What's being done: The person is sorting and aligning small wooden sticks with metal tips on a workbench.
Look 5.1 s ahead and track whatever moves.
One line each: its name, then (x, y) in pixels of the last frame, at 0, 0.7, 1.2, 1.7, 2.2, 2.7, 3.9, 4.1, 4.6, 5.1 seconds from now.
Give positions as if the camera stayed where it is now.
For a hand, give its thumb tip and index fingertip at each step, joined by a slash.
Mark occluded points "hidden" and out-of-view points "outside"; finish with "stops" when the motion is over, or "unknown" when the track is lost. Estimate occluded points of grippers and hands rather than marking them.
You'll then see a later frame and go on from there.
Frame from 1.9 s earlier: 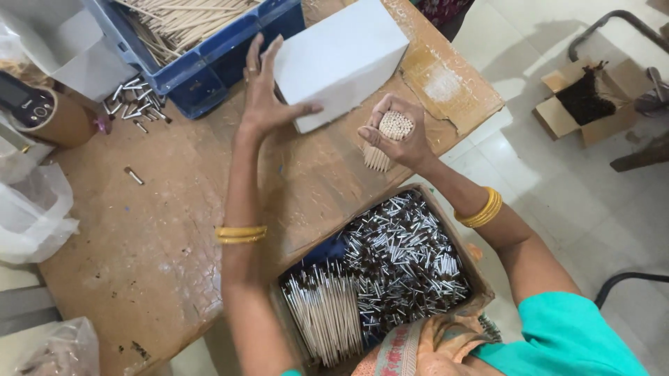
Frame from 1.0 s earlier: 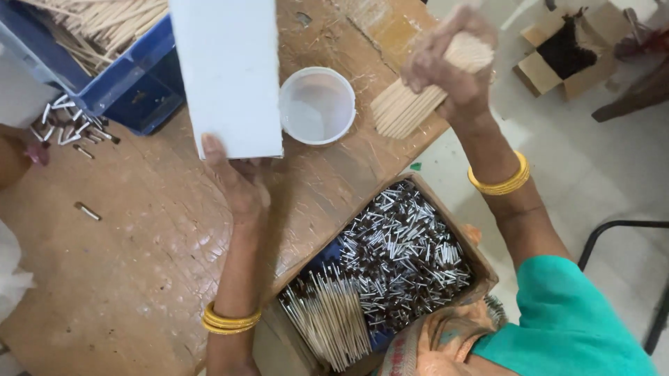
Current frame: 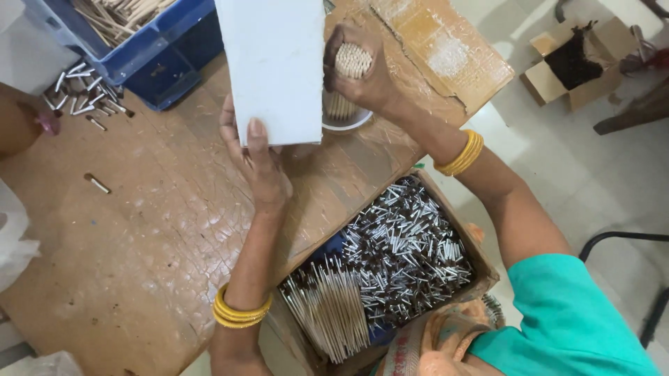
white cardboard box: (274, 65) (284, 55) (273, 57) (353, 83) (323, 62) (326, 65) (326, 65) (326, 65) (326, 65) hidden
bundle of wooden sticks: (349, 73) (369, 48) (424, 38) (480, 28) (503, 51) (472, 17) (472, 36) (511, 85) (425, 244) (374, 314)
left hand: (252, 124)/(231, 99) (271, 112)/(239, 87) (243, 107)/(229, 84) (331, 150)/(292, 86) (321, 142)/(280, 78) (324, 143)/(284, 80) (328, 142)/(287, 86) (325, 137)/(283, 84) (399, 281)/(411, 262) (393, 317)/(398, 319)
right hand: (327, 69)/(331, 64) (359, 2)/(362, 9) unknown

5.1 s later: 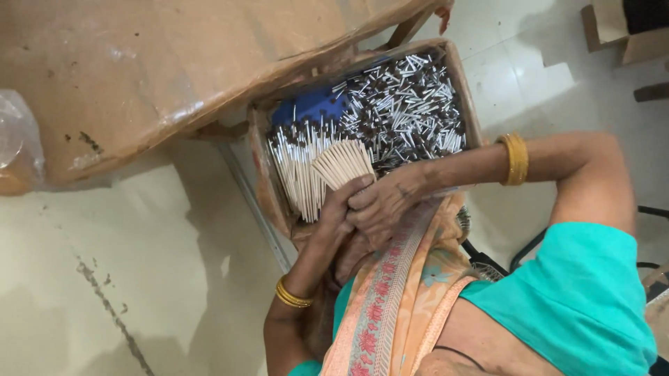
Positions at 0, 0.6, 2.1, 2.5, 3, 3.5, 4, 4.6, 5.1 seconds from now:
bundle of wooden sticks: (346, 172) (344, 197) (291, 174) (292, 180) (303, 178) (296, 197) (296, 187) (316, 185) (302, 195)
left hand: (363, 178)/(368, 183) (362, 207)/(364, 191) (317, 183)/(311, 171) (324, 185)/(321, 176) (336, 189)/(333, 179) (322, 198)/(312, 189) (326, 190)/(323, 183) (340, 188)/(332, 181) (329, 200)/(315, 189)
right hand: (377, 228)/(366, 224) (387, 246)/(366, 213) (333, 115)/(334, 108) (341, 119)/(339, 120) (349, 127)/(350, 129) (338, 112)/(333, 109) (334, 126)/(333, 126) (343, 142)/(347, 144) (334, 109)/(324, 106)

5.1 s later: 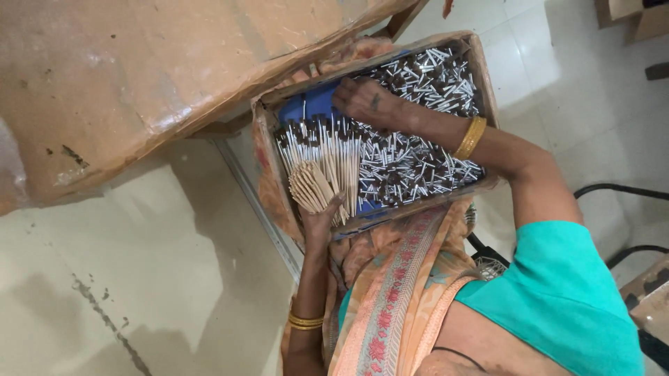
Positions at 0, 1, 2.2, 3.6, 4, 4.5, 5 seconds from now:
metal brush tip: hidden hidden hidden (353, 131) (356, 169) (369, 139) (374, 151)
single wooden stick: hidden hidden hidden (341, 182) (346, 204) (349, 189) (354, 193)
left hand: (341, 196)/(326, 183) (355, 187)/(344, 178) (347, 184)/(341, 176) (339, 185)/(337, 179) (351, 184)/(347, 176) (348, 189)/(346, 181) (354, 193)/(352, 184)
right hand: (354, 99)/(343, 94) (367, 137)/(368, 138) (372, 119)/(367, 123) (358, 118)/(355, 121) (356, 151)/(357, 153) (373, 129)/(369, 129) (375, 139)/(373, 142)

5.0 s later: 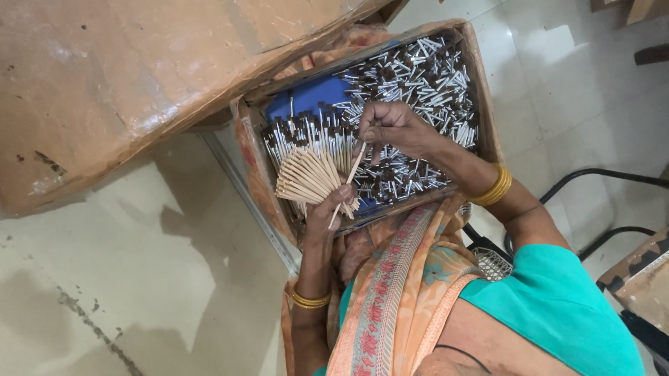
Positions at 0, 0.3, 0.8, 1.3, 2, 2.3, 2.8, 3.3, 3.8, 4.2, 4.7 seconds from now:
bundle of wooden sticks: (309, 180) (347, 188) (307, 189) (306, 176) (309, 172) (334, 182) (296, 192) (301, 177) (300, 190) (294, 182) (304, 174)
single wooden stick: (346, 188) (353, 160) hidden hidden hidden hidden hidden hidden hidden hidden hidden
left hand: (346, 188)/(343, 179) (357, 182)/(346, 167) (332, 200)/(325, 195) (337, 184)/(322, 170) (344, 181)/(341, 172) (350, 182)/(343, 172) (324, 198)/(312, 190) (334, 183)/(331, 176) (322, 195)/(316, 192) (325, 188)/(317, 178) (337, 182)/(333, 173)
right hand: (365, 132)/(364, 135) (356, 139)/(359, 141) (355, 93)/(347, 85) (355, 114)/(359, 109) (366, 116)/(361, 120) (357, 132)/(357, 136) (334, 96)/(328, 91) (353, 124)/(350, 125) (333, 109)/(329, 106) (341, 109)/(341, 108) (349, 131)/(350, 132)

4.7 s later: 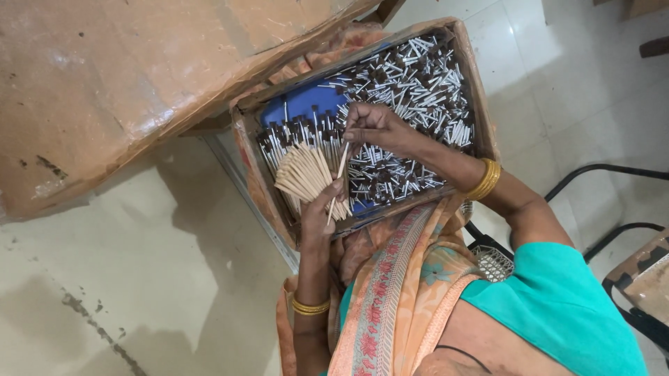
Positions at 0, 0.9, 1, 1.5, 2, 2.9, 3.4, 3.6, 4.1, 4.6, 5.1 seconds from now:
bundle of wooden sticks: (305, 176) (295, 179) (297, 177) (346, 192) (299, 196) (297, 179) (333, 182) (327, 186) (295, 182) (309, 174) (307, 195)
left hand: (339, 184)/(335, 176) (328, 184)/(322, 176) (329, 182)/(326, 174) (351, 187)/(333, 176) (326, 200)/(320, 197) (330, 184)/(326, 177) (348, 180)/(341, 169) (335, 186)/(324, 176) (324, 188)/(314, 176) (341, 177)/(332, 170) (329, 203)/(316, 193)
right hand: (349, 134)/(350, 134) (339, 114)/(339, 115) (344, 118)/(342, 122) (341, 133)/(345, 138) (340, 88)/(336, 79) (347, 121)/(345, 123) (351, 129)/(353, 132) (353, 125)/(348, 120) (341, 114)/(341, 108) (348, 130)/(347, 134) (359, 117)/(345, 109)

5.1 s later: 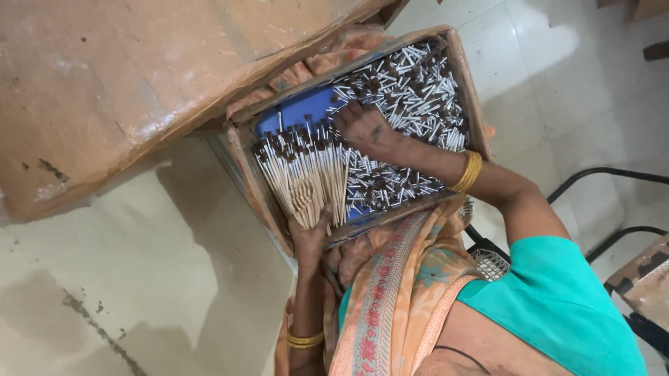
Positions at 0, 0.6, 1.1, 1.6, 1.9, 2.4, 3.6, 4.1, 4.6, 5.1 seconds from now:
bundle of wooden sticks: (305, 202) (302, 178) (325, 194) (299, 191) (286, 191) (287, 189) (308, 193) (290, 186) (335, 195) (286, 195)
left hand: (327, 209)/(315, 200) (335, 182)/(330, 175) (328, 191)/(319, 181) (324, 197)/(315, 189) (315, 195)/(302, 183) (315, 192)/(300, 181) (321, 198)/(315, 189) (322, 191)/(320, 183) (334, 192)/(323, 185) (315, 197)/(304, 183)
right hand: (356, 125)/(343, 117) (349, 124)/(347, 122) (324, 136)/(333, 131) (332, 122)/(322, 115) (348, 100)/(332, 96) (319, 106)/(309, 98) (323, 123)/(325, 115) (330, 127)/(330, 129) (329, 146)/(331, 150) (320, 120)/(320, 116)

